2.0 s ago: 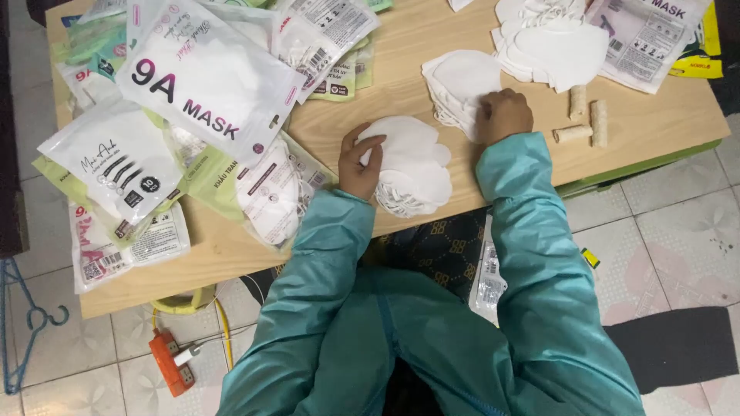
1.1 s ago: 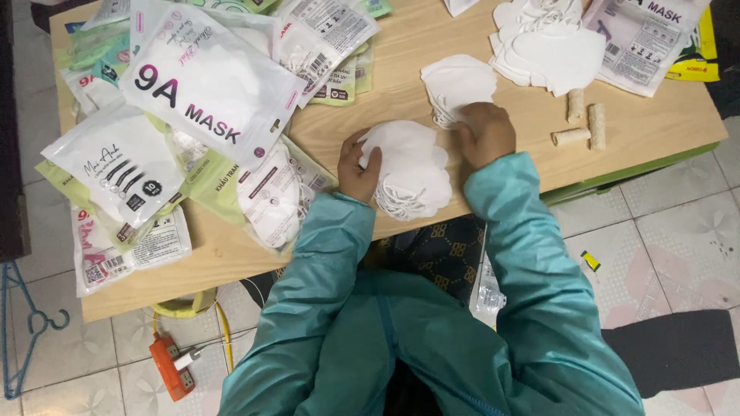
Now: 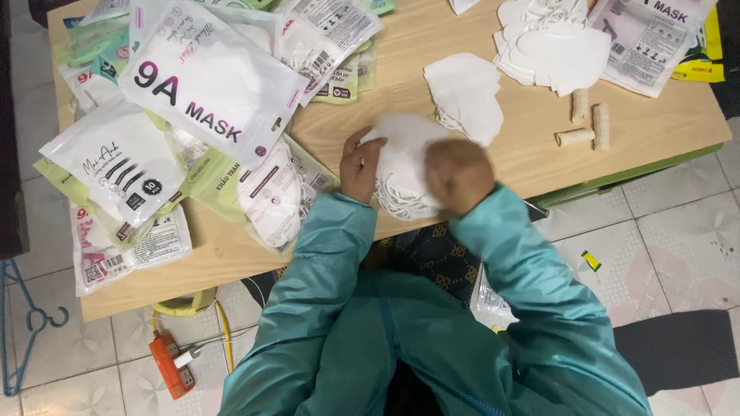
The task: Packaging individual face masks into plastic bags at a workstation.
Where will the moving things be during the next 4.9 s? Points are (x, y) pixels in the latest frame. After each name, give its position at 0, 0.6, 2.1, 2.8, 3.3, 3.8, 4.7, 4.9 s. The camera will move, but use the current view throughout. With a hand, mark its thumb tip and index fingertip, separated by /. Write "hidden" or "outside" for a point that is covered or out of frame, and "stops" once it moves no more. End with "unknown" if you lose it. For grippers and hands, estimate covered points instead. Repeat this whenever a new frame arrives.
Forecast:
white face mask: hidden hidden (464, 87) (398, 149) (402, 153) (402, 153) hidden hidden
white face mask: hidden hidden hidden (463, 91) (463, 91) (465, 86) (401, 150) (401, 150)
left hand: (374, 147)/(383, 142) (375, 148)/(376, 136) (376, 149)/(367, 130) (370, 144)/(359, 128) (371, 143)/(367, 127) (370, 143)/(364, 126) (371, 145)/(373, 134) (372, 146)/(372, 133)
right hand: (429, 167)/(428, 159) (465, 123)/(465, 116) (478, 106)/(478, 103) (416, 174)/(410, 166) (465, 125)/(472, 109) (468, 119)/(472, 112) (452, 129)/(464, 109) (462, 127)/(469, 109)

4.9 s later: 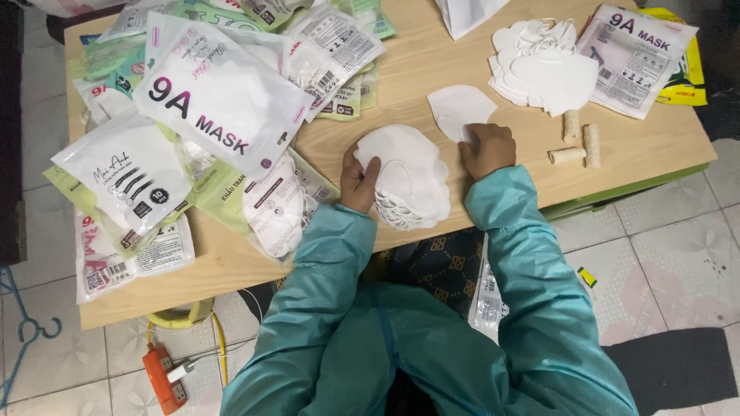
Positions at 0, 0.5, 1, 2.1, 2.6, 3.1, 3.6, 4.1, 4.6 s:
stack of white masks: (405, 180) (405, 180) (407, 183) (477, 117) (480, 129) stops
white face mask: (461, 110) (405, 144) (349, 154) (381, 187) (381, 189) hidden hidden hidden hidden
white face mask: hidden hidden (412, 166) (483, 100) (487, 107) (387, 185) (388, 180) hidden hidden
white face mask: hidden hidden hidden hidden hidden (494, 124) (489, 111) (398, 190) (401, 186)
left hand: (373, 159)/(374, 147) (366, 156)/(367, 144) (328, 157)/(323, 143) (362, 183)/(361, 167) (361, 184)/(361, 167) (375, 176)/(373, 168) (374, 187)/(366, 163) (366, 172)/(368, 165) (375, 177)/(373, 166)
right hand: (460, 143)/(467, 126) (427, 162)/(426, 149) (383, 223)/(416, 180) (477, 134)/(490, 120) (491, 137)/(491, 123) (407, 210)/(400, 195) (489, 141)/(490, 134) (416, 209)/(405, 199) (427, 215)/(415, 199)

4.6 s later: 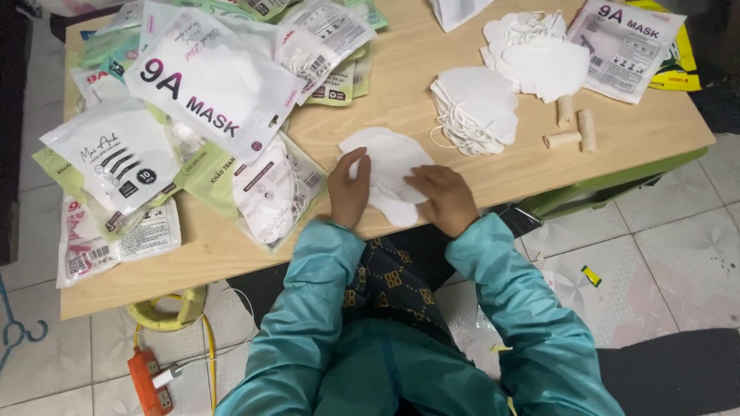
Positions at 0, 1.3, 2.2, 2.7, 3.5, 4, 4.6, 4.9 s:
white face mask: (480, 99) (478, 93) (378, 165) (379, 166) hidden hidden hidden hidden
white face mask: hidden hidden (477, 96) (476, 92) (383, 166) (383, 166) hidden hidden
white face mask: hidden hidden hidden hidden (477, 92) (475, 94) (386, 164) (385, 167)
left hand: (365, 157)/(363, 148) (361, 161)/(366, 155) (365, 163)/(339, 145) (366, 166)/(360, 146) (365, 166)/(336, 136) (368, 165)/(370, 154) (366, 165)/(352, 148) (366, 168)/(368, 153)
right hand: (417, 195)/(405, 178) (478, 123)/(483, 116) (423, 149)/(422, 141) (481, 112)/(484, 108) (477, 127)/(485, 111) (483, 111)/(483, 108) (461, 126)/(460, 117) (477, 119)/(481, 114)

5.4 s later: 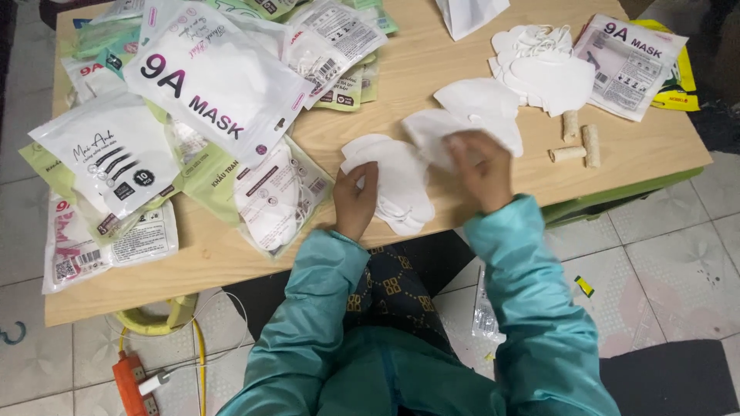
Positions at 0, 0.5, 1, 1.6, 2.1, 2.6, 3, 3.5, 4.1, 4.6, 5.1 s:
white face mask: (439, 136) (395, 174) (395, 174) (395, 174) hidden hidden hidden hidden hidden hidden hidden
white face mask: (483, 106) (483, 106) (474, 101) (498, 96) (394, 171) (400, 170) hidden hidden hidden hidden hidden
white face mask: hidden hidden hidden hidden (483, 109) (487, 107) (409, 142) (406, 135) (418, 153) hidden hidden
white face mask: hidden hidden hidden hidden hidden hidden (488, 107) (488, 107) (470, 108) (418, 155) (418, 155)
left hand: (371, 167)/(375, 163) (371, 170)/(358, 153) (373, 170)/(377, 159) (374, 170)/(375, 160) (370, 166)/(375, 162) (374, 159)/(375, 155) (384, 135)/(383, 124) (381, 138)/(372, 122) (400, 136)/(399, 129) (396, 146)/(382, 116) (395, 146)/(397, 131)
right hand: (451, 141)/(447, 140) (438, 151)/(438, 142) (485, 105)/(486, 110) (499, 102)/(498, 99) (422, 152)/(421, 143) (502, 111)/(502, 107) (422, 151)/(423, 144) (487, 126)/(491, 113) (462, 146)/(463, 144) (480, 143)/(491, 126) (484, 144)/(488, 138)

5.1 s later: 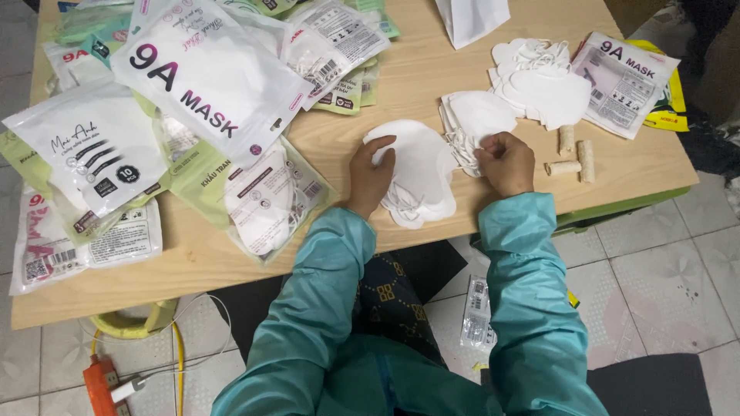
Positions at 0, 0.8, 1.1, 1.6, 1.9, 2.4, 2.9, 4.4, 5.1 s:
white face mask: (481, 119) (463, 148) (420, 148) (427, 152) (448, 139) (463, 159) (412, 159) hidden hidden
white face mask: hidden hidden hidden hidden hidden hidden (478, 125) (432, 155) (417, 162)
left hand: (390, 150)/(393, 135) (391, 147)/(395, 137) (388, 137)/(396, 139) (393, 142)/(395, 143) (380, 133)/(396, 136) (381, 134)/(389, 142) (392, 141)/(362, 108) (391, 135)/(399, 133) (397, 150)/(399, 138)
right hand: (478, 152)/(482, 146) (473, 153)/(479, 148) (430, 175)/(435, 168) (448, 160)/(466, 145) (475, 147)/(475, 142) (496, 152)/(493, 148) (437, 142)/(440, 136) (462, 177)/(477, 154) (483, 159)/(486, 154)

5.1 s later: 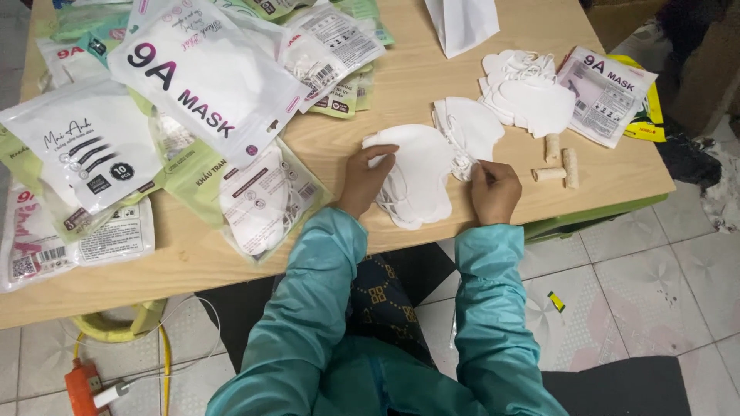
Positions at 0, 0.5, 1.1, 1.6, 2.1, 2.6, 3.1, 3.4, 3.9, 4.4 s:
white face mask: (473, 128) (465, 150) (418, 171) (418, 171) hidden hidden hidden hidden hidden hidden
white face mask: hidden hidden (471, 128) (456, 131) (414, 170) (414, 170) hidden hidden hidden hidden
white face mask: hidden hidden hidden hidden (470, 134) (486, 124) (414, 170) (414, 170) (414, 170) hidden
white face mask: hidden hidden hidden hidden hidden hidden (470, 132) (470, 132) (471, 138) (432, 143)
left hand: (394, 155)/(396, 144) (386, 139)/(396, 146) (391, 155)/(389, 149) (391, 153)/(392, 141) (394, 155)/(373, 130) (394, 151)/(396, 148) (392, 154)/(395, 151) (391, 156)/(391, 147) (389, 154)/(392, 143) (373, 138)/(393, 146)
right hand: (476, 166)/(479, 162) (446, 193)/(438, 186) (478, 170)/(484, 154) (477, 165)/(477, 158) (472, 175)/(482, 160) (503, 159)/(507, 155) (466, 173)/(468, 165) (474, 171)/(477, 162) (508, 148)/(505, 134) (482, 157)/(484, 139)

